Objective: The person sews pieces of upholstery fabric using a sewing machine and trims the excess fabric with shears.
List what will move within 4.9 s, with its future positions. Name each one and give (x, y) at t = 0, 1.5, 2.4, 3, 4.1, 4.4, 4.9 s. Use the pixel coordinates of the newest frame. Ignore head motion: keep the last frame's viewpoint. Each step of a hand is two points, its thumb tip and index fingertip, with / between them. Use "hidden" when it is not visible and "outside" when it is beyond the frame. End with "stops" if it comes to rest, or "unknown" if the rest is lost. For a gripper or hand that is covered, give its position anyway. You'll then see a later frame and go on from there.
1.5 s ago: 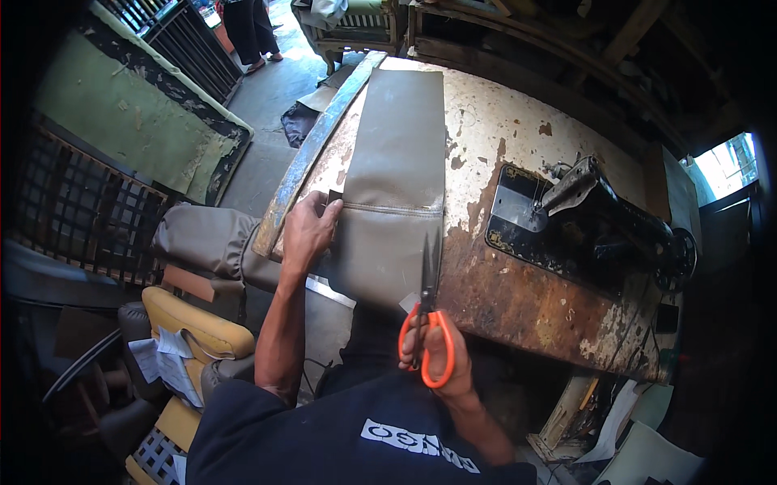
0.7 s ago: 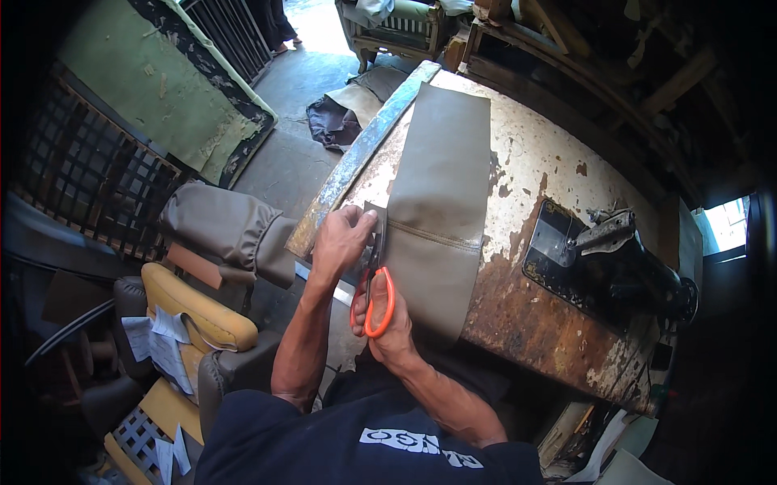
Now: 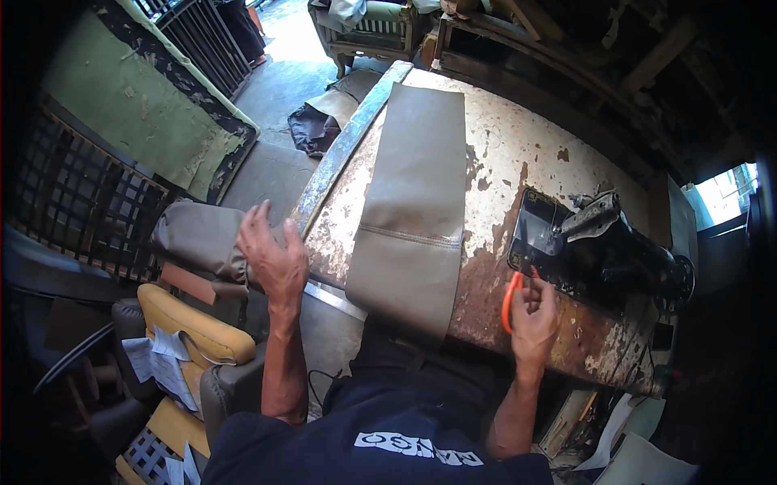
orange-handled shears: (524, 276) (569, 286) stops
long seamed grey vinyl strip: (413, 221) (425, 227) (402, 195) (398, 194) (408, 228) (394, 249) (374, 269)
curved vinyl panel with white printed backing: hidden (624, 434) (620, 455) (648, 455) (498, 224) (476, 208) (484, 254)
left hand: (288, 218)/(263, 201) (367, 210)/(354, 206) (416, 146)/(408, 142) (410, 138)/(404, 134) (392, 258)/(371, 229) (353, 245)/(333, 222) (345, 243)/(341, 231)
right hand: (514, 290)/(529, 282) (456, 304)/(463, 287) (631, 479)/(624, 480) unknown

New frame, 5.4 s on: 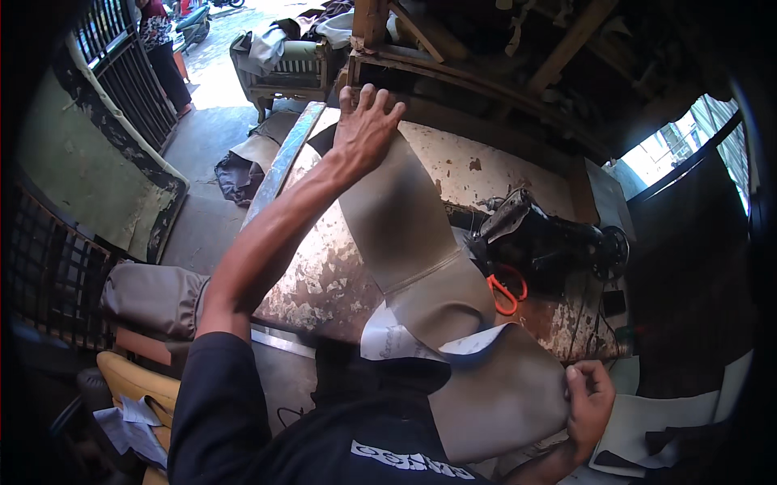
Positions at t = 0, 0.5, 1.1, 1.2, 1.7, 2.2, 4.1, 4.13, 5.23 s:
long seamed grey vinyl strip: (407, 249) (448, 243) stops
curved vinyl panel with white printed backing: (492, 388) (540, 362) (547, 282) (543, 290) (434, 271) (401, 273) (392, 226) (394, 225) (441, 273)
left hand: (390, 139)/(397, 119) (505, 388)/(534, 291) (326, 307)/(342, 255) (266, 282)/(277, 248) (342, 120)/(339, 116) (353, 189)/(339, 169) (324, 54)/(318, 38) (321, 45)/(314, 27) (401, 239)/(378, 157)
right hand: (569, 371)/(571, 374) (608, 350)/(621, 314) (577, 268)/(591, 255) (580, 267)/(584, 257) (466, 267)/(468, 262) (461, 343)/(441, 315) (456, 343)/(470, 334) (455, 338)/(469, 329) (472, 312)/(473, 301)

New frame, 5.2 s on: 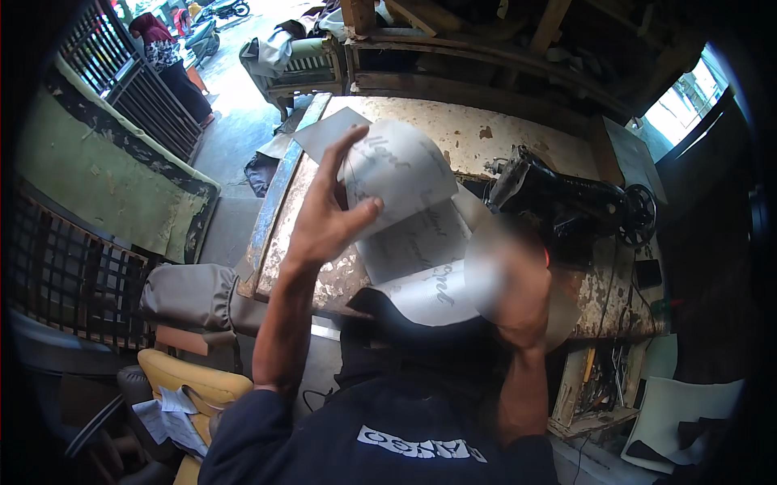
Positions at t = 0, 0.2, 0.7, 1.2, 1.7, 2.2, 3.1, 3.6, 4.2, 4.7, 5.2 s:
curved vinyl panel with white printed backing: (410, 230) (397, 259) (380, 276) (374, 284) (373, 290) (306, 227) (296, 258) (331, 248) (358, 242) stops
left hand: (387, 205)/(360, 130) (379, 266)/(339, 188) (339, 238)/(359, 211) (333, 243)/(356, 216) (350, 252)/(357, 226) (151, 218)/(157, 180) (142, 247)/(139, 219) (186, 214)/(191, 192) (230, 201)/(232, 185) (230, 210)/(235, 193) (230, 203)/(228, 187)
right hand: (473, 279)/(474, 267) (415, 246)/(427, 237) (392, 240)/(403, 233) (379, 244)/(388, 231) (376, 247)/(387, 233) (448, 242)/(459, 230) (486, 231)/(492, 217) (485, 219)/(484, 212) (503, 226)/(501, 219) (506, 221)/(502, 216) (488, 226)/(487, 219)

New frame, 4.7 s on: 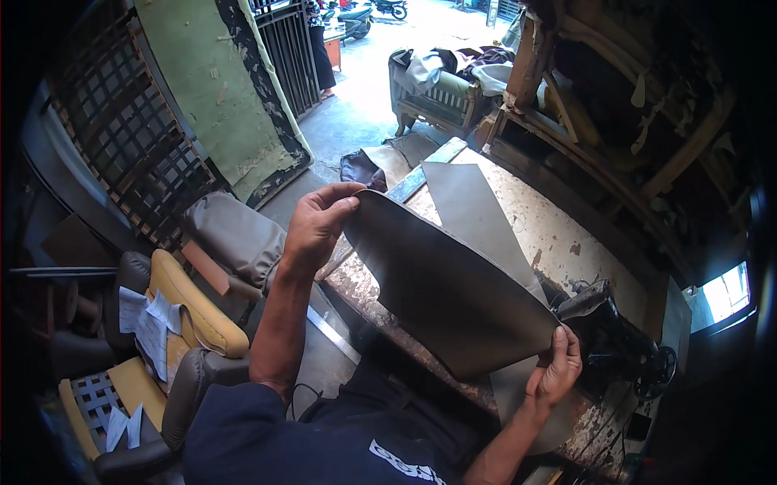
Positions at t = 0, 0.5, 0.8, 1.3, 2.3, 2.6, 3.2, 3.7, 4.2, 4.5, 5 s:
orange-handled shears: (574, 365) (574, 365) (574, 365) (558, 357) (500, 390) (514, 391) (507, 389) (579, 380) stops
curved vinyl panel with white printed backing: (447, 289) (448, 291) (449, 304) (437, 298) (433, 295) (428, 290) (427, 289) (484, 326) (499, 340) (493, 364) (501, 335)
left hand: (353, 200)/(363, 188) (350, 192)/(354, 177) (512, 323)/(521, 303) (499, 345)/(493, 345) (493, 344)/(487, 347) (493, 340)/(487, 343) (493, 343)/(486, 345) (464, 414)/(476, 406) (459, 383)/(468, 370) (509, 326)/(545, 288) (481, 351)/(503, 332)
right hand: (561, 331)/(560, 326) (548, 329)/(549, 323) (513, 328)/(511, 319) (556, 367)/(564, 352) (472, 410)/(503, 401) (489, 409)/(513, 402) (489, 400)/(511, 397) (473, 379)/(490, 347) (528, 338)/(535, 318) (501, 350)/(517, 307) (503, 362)/(507, 342)

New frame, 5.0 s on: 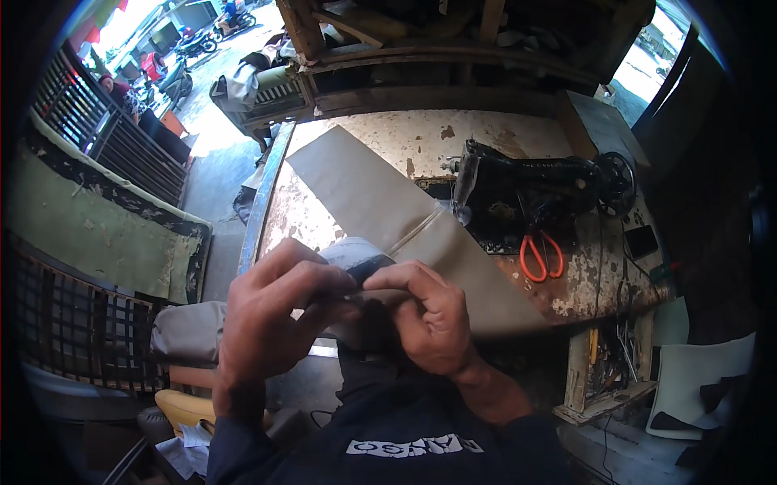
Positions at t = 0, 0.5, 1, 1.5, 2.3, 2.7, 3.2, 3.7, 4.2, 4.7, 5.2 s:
long seamed grey vinyl strip: (415, 230) (415, 230) (415, 230) (415, 230) (413, 159) (427, 159) (431, 163) (341, 117) (321, 121) (346, 116) (374, 114)
curved vinyl panel with white printed backing: (362, 279) (337, 346) (392, 241) (384, 255) stops
left hand: (350, 308)/(347, 281) (316, 321)/(291, 292) (375, 161)/(380, 142) (307, 195)/(296, 180) (299, 190)/(282, 187) (299, 180)/(286, 182) (300, 182)/(289, 186) (303, 181)/(290, 187) (303, 185)/(288, 185) (300, 185)/(282, 179) (299, 184)/(281, 179)
right hand: (397, 298)/(377, 280) (459, 313)/(453, 294) (463, 293)/(480, 247) (485, 293)/(487, 294) (494, 286)/(498, 294) (494, 292)/(500, 290) (499, 293)/(505, 290) (501, 292)/(505, 290) (501, 293)/(506, 290) (505, 299)/(513, 289) (512, 305)/(517, 295)

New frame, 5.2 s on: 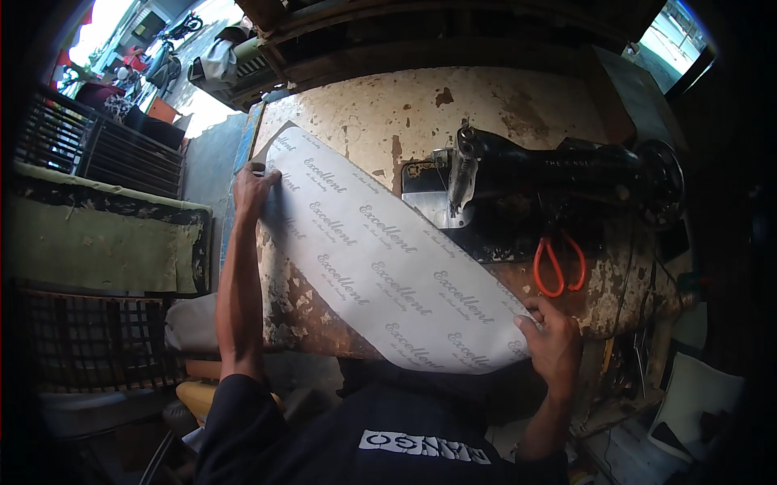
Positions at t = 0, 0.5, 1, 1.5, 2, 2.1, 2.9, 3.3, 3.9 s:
orange-handled shears: (557, 250) (557, 250) (557, 250) (556, 251) (535, 282) (508, 316) (435, 367) (433, 372) (434, 376)
long seamed grey vinyl strip: (277, 137) (275, 138) (277, 138) (258, 167) (303, 196) (325, 226) (342, 260) (354, 285) (356, 289)
curved vinyl panel with white printed backing: (379, 261) (375, 255) (372, 256) (397, 259) (359, 294) (361, 323) (370, 320) (379, 341) (380, 346)
left hand: (278, 173)/(260, 168) (273, 175)/(262, 172) (272, 176)/(261, 172) (343, 164)/(317, 149) (385, 266)/(372, 221) (397, 324)/(392, 275) (390, 359)/(412, 328) (392, 404)/(421, 366) (390, 409)/(421, 374)
right hand: (521, 321)/(528, 307) (520, 323)/(528, 306) (522, 327)/(530, 310) (554, 280)/(563, 256) (542, 323)/(551, 294) (514, 360)/(522, 327) (433, 381)/(434, 374) (421, 387)/(426, 379) (421, 389)/(429, 382)

